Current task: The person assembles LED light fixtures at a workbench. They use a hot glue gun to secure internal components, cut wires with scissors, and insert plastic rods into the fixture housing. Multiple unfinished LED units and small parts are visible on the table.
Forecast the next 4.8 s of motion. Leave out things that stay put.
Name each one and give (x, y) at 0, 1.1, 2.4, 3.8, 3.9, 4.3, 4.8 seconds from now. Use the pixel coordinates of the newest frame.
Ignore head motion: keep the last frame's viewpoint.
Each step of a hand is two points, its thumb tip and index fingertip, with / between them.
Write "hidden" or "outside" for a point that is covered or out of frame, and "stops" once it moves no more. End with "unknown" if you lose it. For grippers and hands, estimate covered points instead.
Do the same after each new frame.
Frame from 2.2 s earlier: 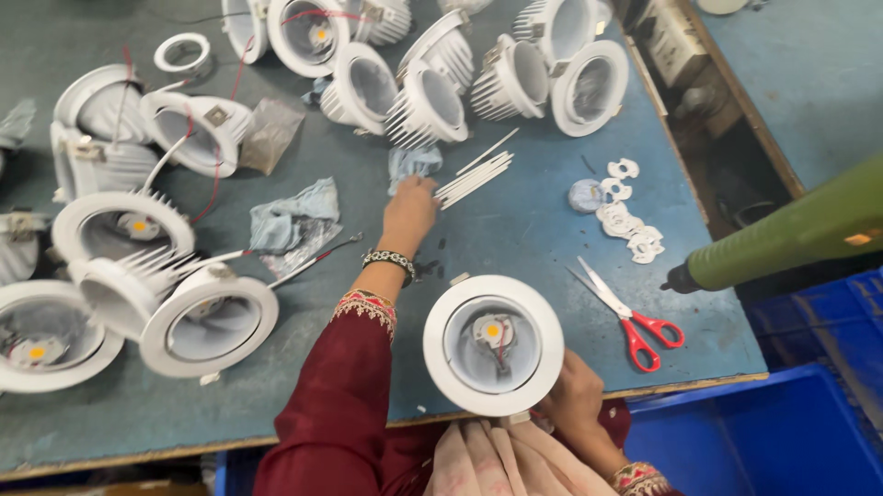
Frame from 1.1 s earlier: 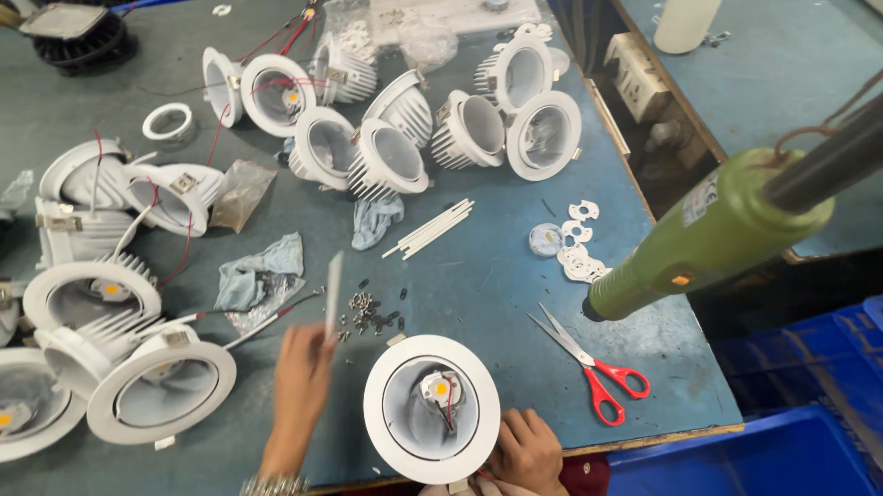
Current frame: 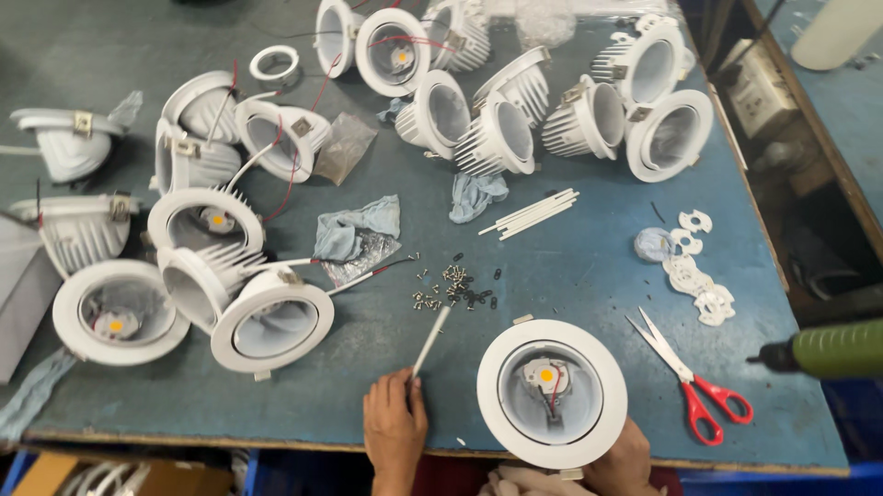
thin white sleeve tube: (429, 344) (595, 492) outside outside outside outside outside
left hand: (415, 380)/(410, 371) outside (649, 488)/(648, 479) (631, 487)/(635, 476) (631, 489)/(635, 478) (632, 490)/(632, 479) (630, 493)/(631, 485)
right hand: (576, 433)/(581, 410) outside/(609, 482) outside outside outside outside outside

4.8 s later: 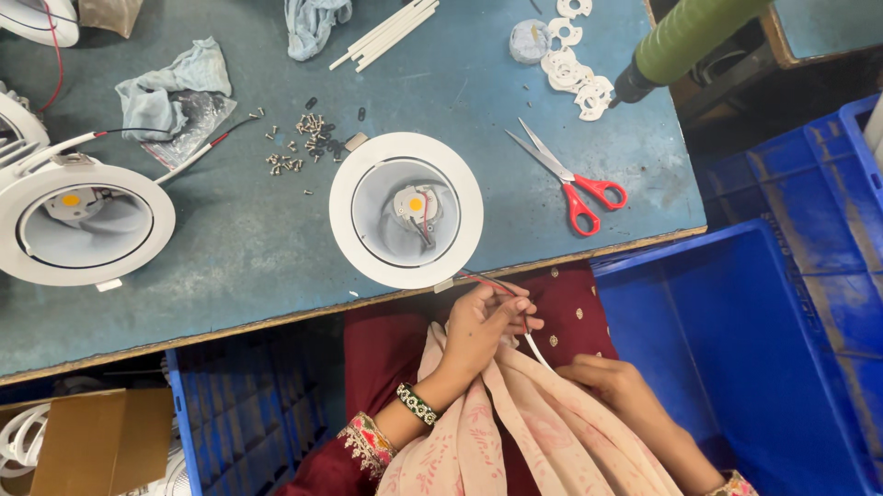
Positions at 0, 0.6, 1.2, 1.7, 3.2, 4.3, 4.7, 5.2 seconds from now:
white round LED downlight fixture: (406, 211) (406, 211) (406, 211) (406, 211) (417, 193) stops
thin white sleeve tube: (541, 357) (534, 346) (522, 331) (509, 310) (524, 274) (491, 248) hidden hidden
left hand: (521, 302)/(523, 296) (522, 302)/(525, 296) (495, 312)/(501, 301) (484, 283)/(487, 273) (413, 255)/(428, 238) stops
right hand: (572, 398)/(556, 373) (555, 395)/(549, 378) (536, 349)/(529, 340) (519, 328)/(517, 321) (523, 284)/(521, 265) (481, 252)/(473, 252) (476, 254)/(477, 246) (481, 248)/(472, 238)

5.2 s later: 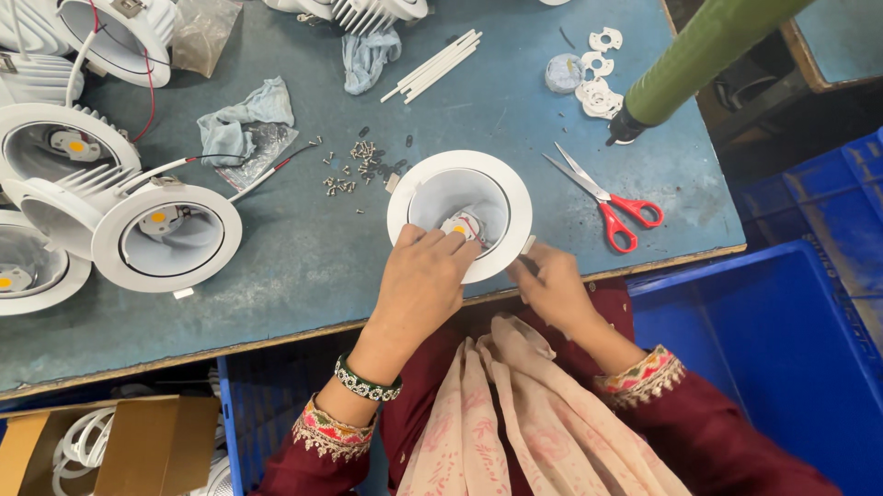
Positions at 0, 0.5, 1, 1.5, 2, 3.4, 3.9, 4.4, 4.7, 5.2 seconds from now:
white round LED downlight fixture: (459, 215) (461, 216) (460, 216) (458, 215) (462, 216) (468, 211) (471, 201) (468, 200) (467, 212) (463, 224)
thin white sleeve tube: hidden hidden (560, 319) hidden hidden (556, 302) (545, 299) (550, 297) (553, 296) (547, 311)
left hand: (457, 265)/(470, 252) (458, 266)/(472, 250) (453, 268)/(471, 255) (456, 266)/(469, 256) (461, 276)/(477, 259) (474, 274)/(480, 263) (481, 270)/(486, 255) (475, 267)/(483, 250) (474, 276)/(484, 261) (462, 280)/(472, 271)
right hand: (512, 265)/(504, 255) (512, 273)/(516, 262) (515, 261)/(510, 271) (509, 264)/(506, 250) (510, 265)/(521, 260) (514, 252)/(513, 256) (517, 257)/(508, 263) (516, 269)/(521, 262) (521, 257)/(513, 260) (508, 279)/(515, 274)

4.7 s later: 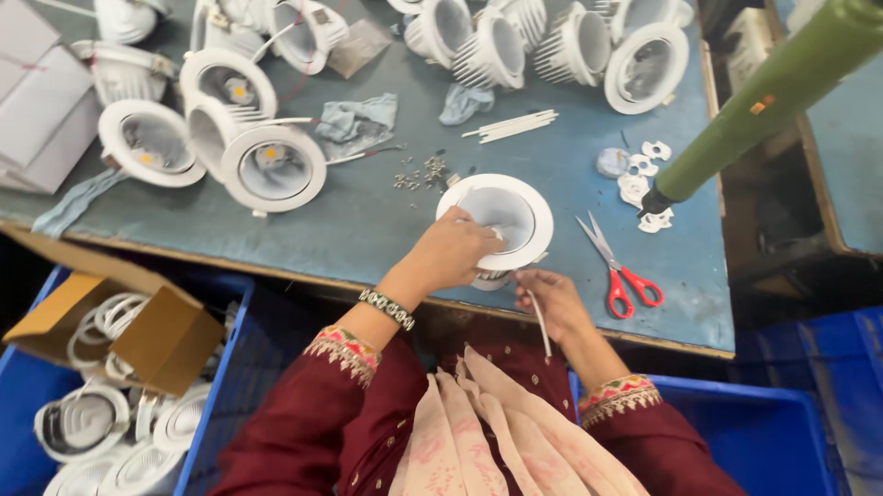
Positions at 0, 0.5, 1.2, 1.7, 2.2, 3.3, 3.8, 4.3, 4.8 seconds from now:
white round LED downlight fixture: (494, 223) (484, 223) (476, 221) (483, 223) stops
thin white sleeve tube: (539, 320) (529, 326) (515, 335) (511, 338) (506, 341) hidden hidden hidden hidden
left hand: (481, 263)/(494, 253) (472, 260)/(482, 255) (463, 257)/(464, 257) (462, 254)/(467, 256) (462, 259)/(468, 260) (473, 268)/(475, 264) stops
right hand: (524, 276)/(517, 278) (507, 277)/(515, 274) (514, 294)/(506, 296) (506, 301)/(507, 292) (511, 312)/(502, 313) (518, 300)/(506, 299) (511, 311)/(508, 302) (517, 318)/(513, 306) (517, 312)/(515, 298)

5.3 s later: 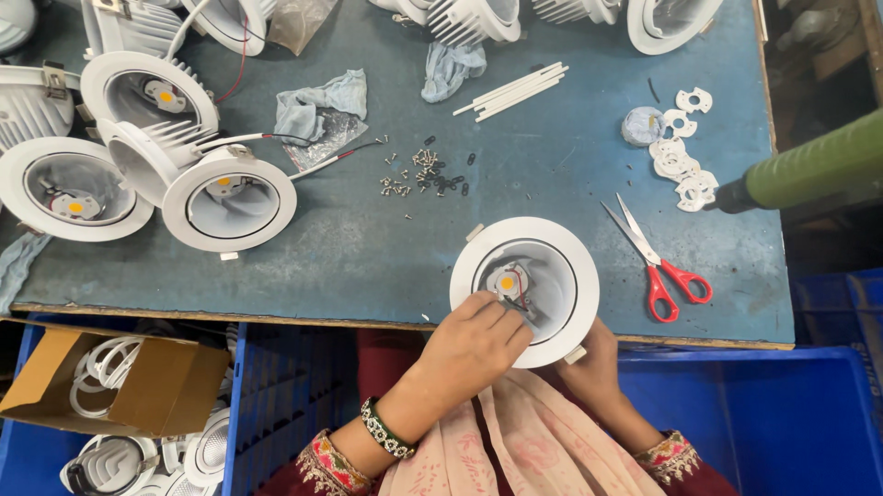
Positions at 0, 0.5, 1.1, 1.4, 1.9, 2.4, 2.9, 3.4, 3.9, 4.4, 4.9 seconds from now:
white round LED downlight fixture: (524, 292) (525, 291) (516, 287) (522, 291) (519, 287) (521, 290) (517, 284) (519, 273) stops
thin white sleeve tube: hidden (565, 380) hidden hidden hidden hidden (557, 368) (581, 354) stops
left hand: (511, 341)/(512, 337) (512, 341)/(511, 339) (508, 336)/(508, 335) (507, 339)/(507, 337) (507, 337)/(509, 336) (508, 335)/(509, 334) (508, 332)/(510, 329) (518, 318)/(524, 304) (527, 279)/(527, 272) (551, 281)/(537, 276) (525, 286)/(524, 275)
right hand: (550, 339)/(556, 315) (560, 319)/(539, 317) (544, 329)/(552, 314) (551, 338)/(543, 324) (545, 338)/(548, 321) (545, 341)/(545, 330) (556, 312)/(538, 312) (562, 293)/(552, 275) (567, 288)/(554, 270) (574, 274)/(559, 260) (574, 274)/(559, 262)

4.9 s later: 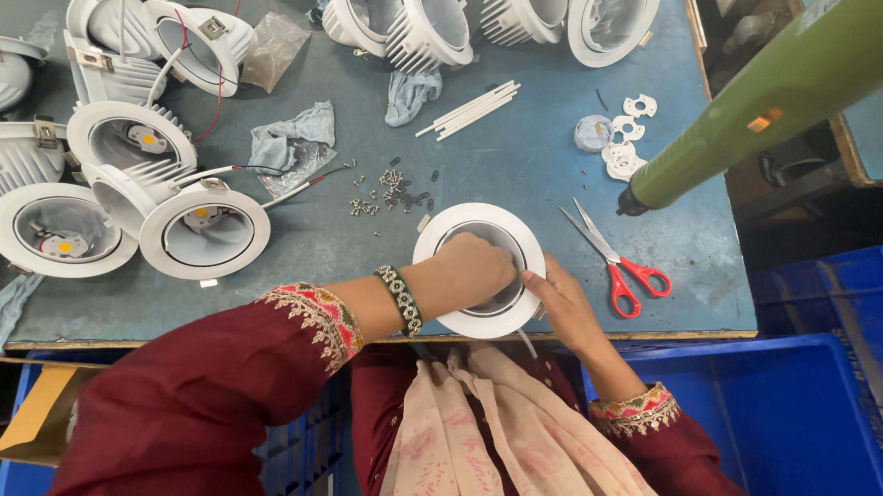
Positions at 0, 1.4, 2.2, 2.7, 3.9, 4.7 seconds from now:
thin white sleeve tube: (527, 343) hidden hidden (518, 358) (530, 358) (534, 361)
left hand: (486, 289)/(486, 278) (449, 253)/(439, 205) (445, 262)/(445, 217) (440, 257)/(441, 218) stops
right hand: (528, 271)/(517, 263) (519, 322)/(514, 311) (516, 330)/(519, 318) (539, 366)/(532, 361) (536, 388)/(543, 378) (558, 400)/(559, 389)

